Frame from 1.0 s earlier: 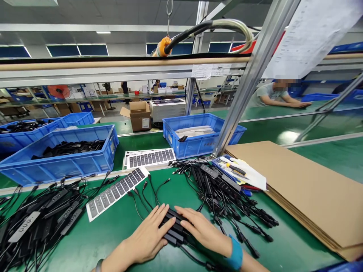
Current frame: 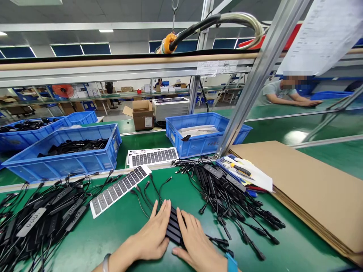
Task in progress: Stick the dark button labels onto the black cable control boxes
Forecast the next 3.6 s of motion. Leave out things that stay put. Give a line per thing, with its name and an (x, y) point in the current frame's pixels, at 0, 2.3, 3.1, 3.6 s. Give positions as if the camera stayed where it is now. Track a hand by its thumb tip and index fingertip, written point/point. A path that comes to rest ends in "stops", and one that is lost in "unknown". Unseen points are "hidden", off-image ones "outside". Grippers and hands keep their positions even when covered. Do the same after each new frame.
bundle of black control boxes with cables: (220, 185) (220, 185) (223, 186) (280, 210)
left hand: (162, 241)/(172, 205) (197, 180)/(204, 178) (216, 187)/(221, 181) (258, 199)/(276, 199)
right hand: (176, 250)/(176, 210) (272, 228)/(259, 223) (237, 182)/(233, 181) (321, 233)/(306, 207)

